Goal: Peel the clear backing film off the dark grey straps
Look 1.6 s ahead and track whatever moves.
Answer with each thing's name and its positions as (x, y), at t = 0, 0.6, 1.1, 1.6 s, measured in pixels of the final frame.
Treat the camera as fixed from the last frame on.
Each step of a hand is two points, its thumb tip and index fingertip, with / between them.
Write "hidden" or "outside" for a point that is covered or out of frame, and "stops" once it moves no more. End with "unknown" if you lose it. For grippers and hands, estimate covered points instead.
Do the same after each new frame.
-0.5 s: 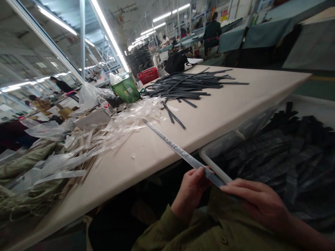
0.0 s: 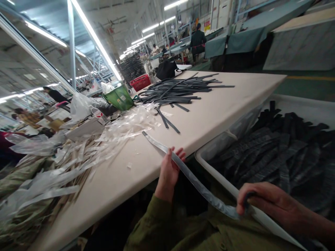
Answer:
dark grey strap in clear film: (207, 194) (201, 217) (207, 218) (246, 194)
left hand: (169, 148)/(175, 148) (197, 169)/(201, 167) (212, 184)/(217, 181) (236, 202)/(238, 203)
right hand: (241, 197)/(238, 208) (227, 159)/(219, 163) (232, 157)/(223, 158) (272, 158)/(254, 159)

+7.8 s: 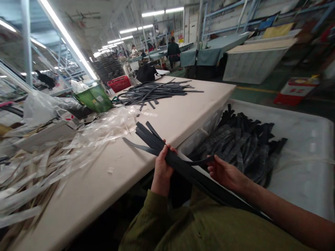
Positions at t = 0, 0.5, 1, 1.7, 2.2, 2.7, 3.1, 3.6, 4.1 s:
bundle of dark grey straps: (181, 166) (186, 161) (184, 171) (153, 181) (161, 170) (178, 144) (185, 140) (184, 141) (182, 142)
clear plastic film strip: hidden hidden hidden hidden hidden hidden hidden (97, 149) (113, 146)
left hand: (168, 144)/(164, 141) (172, 141)/(171, 139) (176, 155)/(177, 155) (146, 192)/(148, 187) (159, 178)/(161, 180) (132, 158)/(125, 153) (102, 157)/(103, 163) (89, 161)/(88, 164) (114, 154)/(114, 156)

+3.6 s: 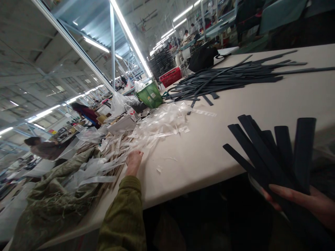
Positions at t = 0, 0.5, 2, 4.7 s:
bundle of dark grey straps: (279, 173) (278, 176) (251, 191) outside
clear plastic film strip: (149, 145) (164, 149) (192, 154) (257, 173)
dark grey strap: hidden hidden (226, 197) (310, 225)
left hand: (143, 154)/(142, 157) (164, 157)/(164, 160) (200, 169)/(202, 170) (326, 227)/(327, 228)

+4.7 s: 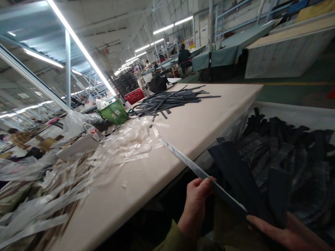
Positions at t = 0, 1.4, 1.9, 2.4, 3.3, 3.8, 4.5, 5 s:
bundle of dark grey straps: (249, 192) (249, 181) (250, 184) (318, 188) (304, 175) (326, 183) outside hidden
clear plastic film strip: (187, 162) (186, 155) (196, 159) (224, 232) outside (247, 234) (317, 159) hidden
dark grey strap: (212, 184) (210, 180) (210, 178) (233, 239) outside (247, 234) (317, 159) hidden
left hand: (213, 181)/(217, 183) (217, 182)/(220, 186) (210, 173)/(219, 180) (208, 155)/(207, 152) (236, 214)/(239, 213) (258, 214)/(261, 224) (217, 200)/(215, 189) (168, 163)/(169, 161)
right hand: (244, 213)/(236, 204) (243, 210)/(234, 200) (242, 205)/(239, 206) (278, 205)/(254, 196) (278, 183)/(253, 166) (290, 189)/(271, 186) outside unknown

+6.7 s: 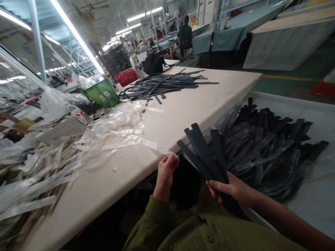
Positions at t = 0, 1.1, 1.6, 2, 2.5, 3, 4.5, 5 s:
bundle of dark grey straps: (212, 164) (202, 171) (201, 170) (212, 170) (217, 177) (212, 167) hidden hidden
clear plastic film strip: (147, 144) (143, 144) (144, 150) (147, 151) (149, 154) (176, 160) (173, 144) (176, 145)
dark grey strap: hidden (189, 167) (189, 169) (189, 175) (192, 181) (194, 178) (182, 157) (185, 159)
left hand: (174, 154)/(176, 157) (170, 154)/(169, 156) (171, 157)/(171, 160) (168, 160)/(167, 162) (167, 159)/(167, 162) (189, 169)/(192, 171) (201, 172)/(202, 175) unknown
right hand: (208, 182)/(212, 193) (204, 188)/(208, 190) (203, 187)/(206, 189) (211, 189)/(210, 187) (213, 193)/(211, 190) (211, 191)/(209, 188) unknown

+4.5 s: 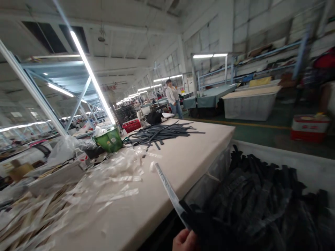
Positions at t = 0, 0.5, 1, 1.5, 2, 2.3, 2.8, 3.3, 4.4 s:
bundle of dark grey straps: hidden hidden (218, 234) outside (231, 240) (237, 227) (246, 207) (199, 186) (186, 193)
clear plastic film strip: (171, 192) (173, 194) (175, 195) (174, 192) (183, 222) (191, 248) outside outside (179, 233)
dark grey strap: (178, 208) (182, 211) (186, 214) (184, 210) (192, 238) outside outside outside (179, 233)

